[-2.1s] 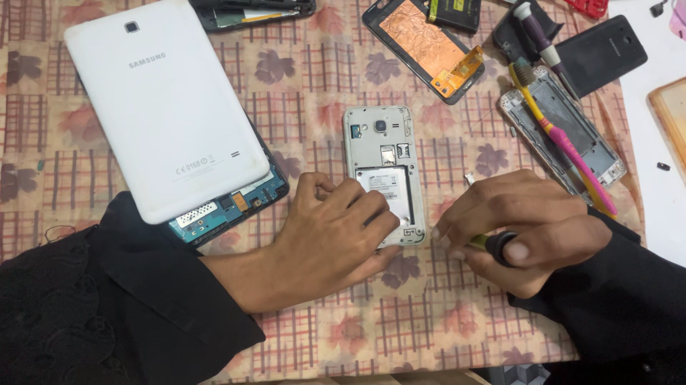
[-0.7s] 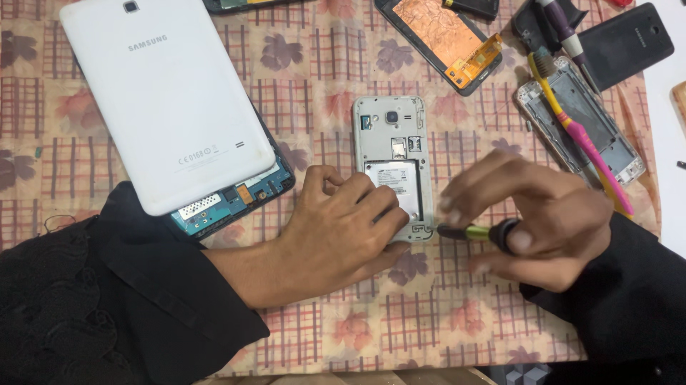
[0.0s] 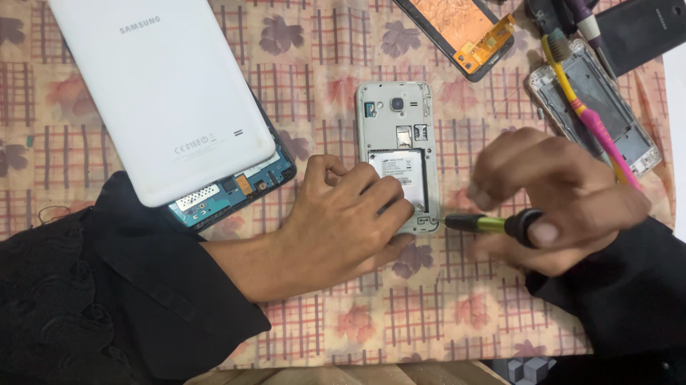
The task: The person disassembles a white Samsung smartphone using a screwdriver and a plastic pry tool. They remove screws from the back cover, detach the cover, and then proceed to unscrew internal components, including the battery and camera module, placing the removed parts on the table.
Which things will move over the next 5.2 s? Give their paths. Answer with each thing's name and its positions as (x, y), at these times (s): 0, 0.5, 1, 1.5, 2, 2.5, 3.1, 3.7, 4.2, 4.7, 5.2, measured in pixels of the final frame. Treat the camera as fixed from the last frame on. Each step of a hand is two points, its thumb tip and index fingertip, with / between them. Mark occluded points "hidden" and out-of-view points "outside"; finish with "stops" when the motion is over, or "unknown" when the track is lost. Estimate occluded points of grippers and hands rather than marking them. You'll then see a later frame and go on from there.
black and green screwdriver: (488, 224) (494, 224) (486, 227) (497, 226) (509, 240) (549, 246) (588, 227) (580, 225) (506, 233) (490, 232) (469, 245)
left hand: (404, 246)/(390, 215) (405, 244)/(392, 211) (404, 248)/(394, 214) (404, 250)/(393, 214) (405, 245)/(392, 214) (418, 251)/(412, 225) (442, 216)/(437, 215) (432, 164)/(441, 152) (389, 239)/(391, 213) (390, 245)/(397, 212) (388, 246)/(397, 214)
right hand: (483, 254)/(545, 227) (487, 226)/(534, 206) (483, 243)/(536, 229) (475, 240)/(527, 222) (494, 252)/(541, 234) (510, 260)/(524, 237) (589, 246)/(603, 203) (532, 229)/(618, 209) (578, 237)/(505, 228) (565, 234)/(478, 231) (467, 281)/(483, 214)

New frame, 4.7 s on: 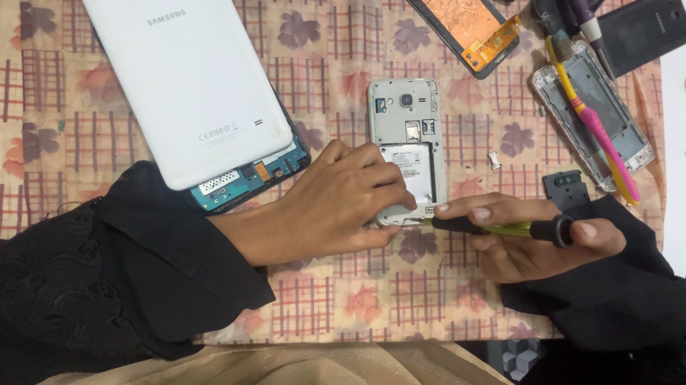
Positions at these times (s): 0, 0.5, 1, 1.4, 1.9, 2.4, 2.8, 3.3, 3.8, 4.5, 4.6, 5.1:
black and green screwdriver: (495, 228) (474, 237) (456, 222) (459, 226) (456, 225) (461, 230) (459, 221) (458, 234) (455, 235) (465, 230) (461, 238) (489, 228)
right hand: (571, 232)/(483, 226) (471, 272)/(490, 206) (443, 243)/(476, 222) (447, 246)/(489, 223) (462, 239)/(503, 214) (451, 245)/(476, 224) (466, 234)/(499, 213) (438, 242)/(484, 216) (446, 251)/(493, 227) (449, 250)/(486, 229) (450, 251)/(501, 243) (523, 242)/(462, 234)

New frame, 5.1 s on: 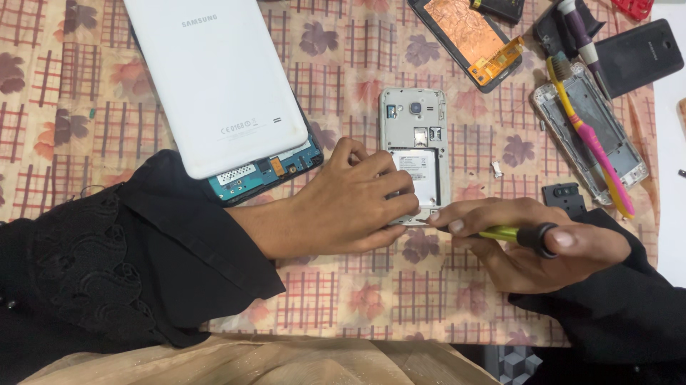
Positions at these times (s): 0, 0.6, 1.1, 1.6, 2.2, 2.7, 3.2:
left hand: (401, 233)/(406, 207) (403, 232)/(406, 206) (401, 234)/(405, 208) (401, 231)/(403, 208) (421, 305)/(416, 292) (409, 318)/(415, 294) (394, 275)/(392, 259)
right hand: (526, 246)/(467, 237) (504, 257)/(468, 240) (474, 255)/(462, 230) (471, 243)/(517, 218) (463, 240)/(515, 225) (473, 250)/(546, 242) (459, 240)/(539, 236)

